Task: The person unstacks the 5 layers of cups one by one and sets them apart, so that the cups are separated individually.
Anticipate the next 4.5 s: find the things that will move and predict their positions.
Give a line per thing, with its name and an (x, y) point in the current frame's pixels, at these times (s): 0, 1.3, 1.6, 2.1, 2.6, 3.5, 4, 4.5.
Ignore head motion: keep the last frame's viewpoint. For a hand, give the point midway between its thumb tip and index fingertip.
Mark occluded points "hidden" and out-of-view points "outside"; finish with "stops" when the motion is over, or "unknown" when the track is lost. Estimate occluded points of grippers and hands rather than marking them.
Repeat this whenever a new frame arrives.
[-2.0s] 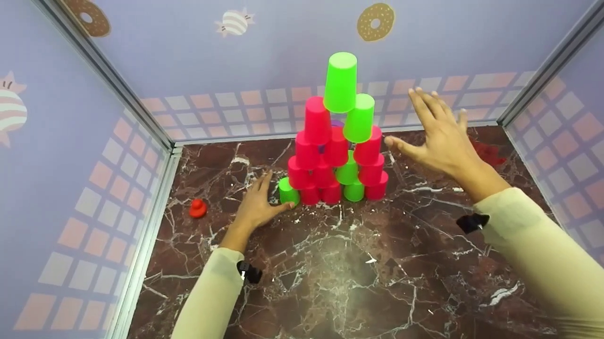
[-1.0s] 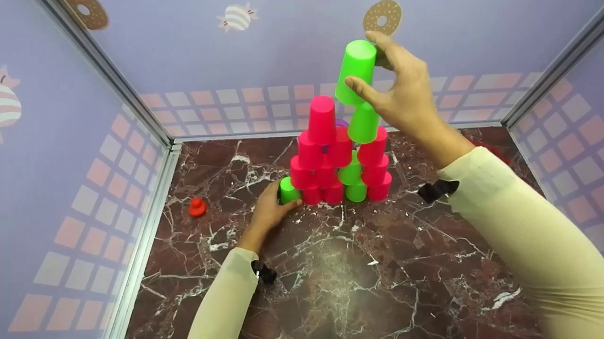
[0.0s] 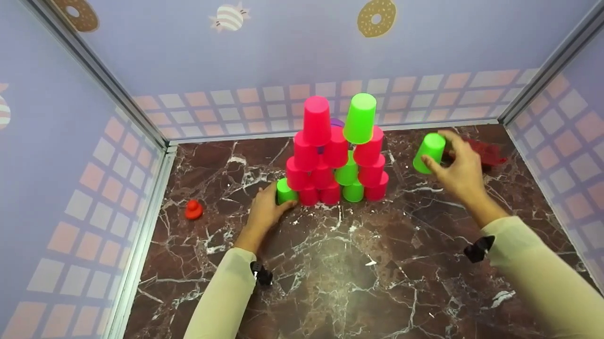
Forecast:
green plastic cup: (429, 153) (419, 180) stops
green plastic cup: (361, 118) (361, 118) (361, 118) (358, 118) (378, 106) (429, 126) (453, 154) (443, 176)
right hand: (427, 142) (418, 143) (396, 109) (356, 107) (376, 95) (428, 116) (452, 145) (444, 168)

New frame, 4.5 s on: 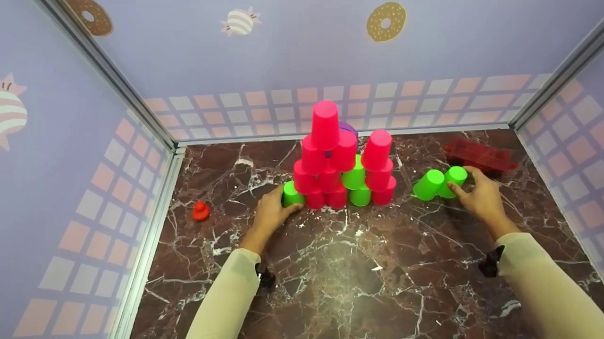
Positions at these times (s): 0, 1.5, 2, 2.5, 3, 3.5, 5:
pink plastic cup: (326, 124) (326, 124) (326, 124) (326, 124) (326, 124) (326, 124) (478, 147)
right hand: (453, 173) (451, 176) (451, 175) (435, 133) (354, 108) (320, 113) (474, 136)

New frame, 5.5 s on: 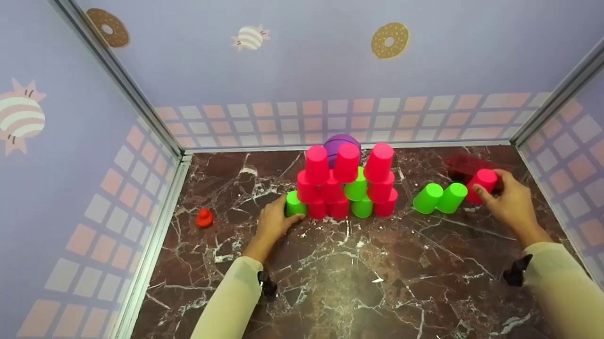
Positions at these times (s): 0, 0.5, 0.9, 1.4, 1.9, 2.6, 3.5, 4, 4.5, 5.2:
pink plastic cup: (481, 186) (474, 197) stops
pink plastic cup: (378, 163) (378, 163) (378, 163) (378, 163) (378, 163) (378, 162) (426, 175) (437, 201) (432, 217) (431, 218)
right hand: (480, 176) (474, 188) (475, 185) (458, 152) (390, 145) (376, 153) (422, 167) (433, 193) (430, 208) (430, 208)

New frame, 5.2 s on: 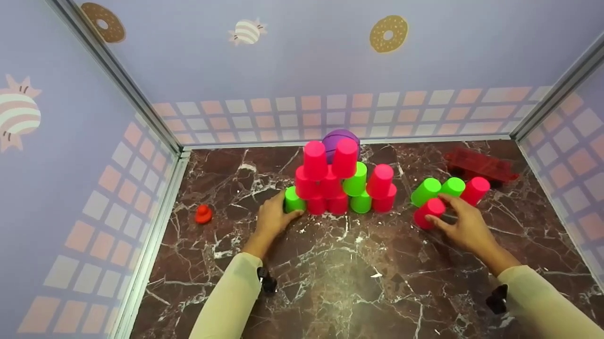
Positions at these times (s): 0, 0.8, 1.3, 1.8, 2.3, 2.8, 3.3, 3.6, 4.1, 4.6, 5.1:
pink plastic cup: (344, 158) (344, 158) (344, 158) (344, 158) (359, 155) (400, 154) (432, 168) (449, 179) (464, 192) (456, 209) (454, 214)
right hand: (429, 203) (402, 166) (355, 150) (340, 146) (357, 145) (399, 141) (430, 157) (449, 167) (463, 179) (454, 197) (451, 204)

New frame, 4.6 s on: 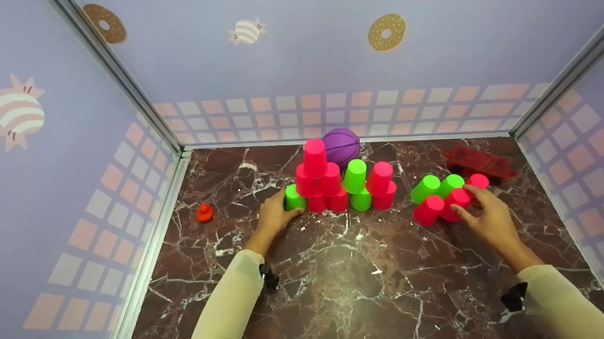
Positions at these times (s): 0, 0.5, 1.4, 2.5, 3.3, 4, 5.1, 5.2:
pink plastic cup: (314, 158) (314, 158) (314, 158) (315, 157) (345, 150) (408, 159) (480, 189) (485, 191)
right hand: (454, 194) (451, 201) (410, 159) (311, 146) (341, 140) (406, 149) (478, 179) (483, 180)

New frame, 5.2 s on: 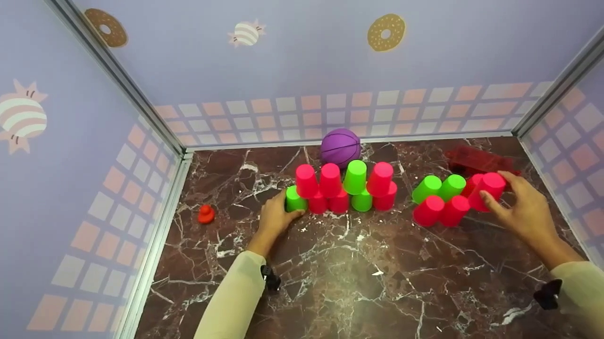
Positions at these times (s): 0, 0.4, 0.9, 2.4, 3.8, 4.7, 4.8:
pink plastic cup: (487, 191) (484, 203) (478, 210) stops
pink plastic cup: (379, 179) (379, 179) (379, 179) (379, 179) (423, 215) (431, 234) (431, 234)
right hand: (485, 180) (482, 193) (478, 203) (374, 164) (425, 205) (430, 225) (430, 224)

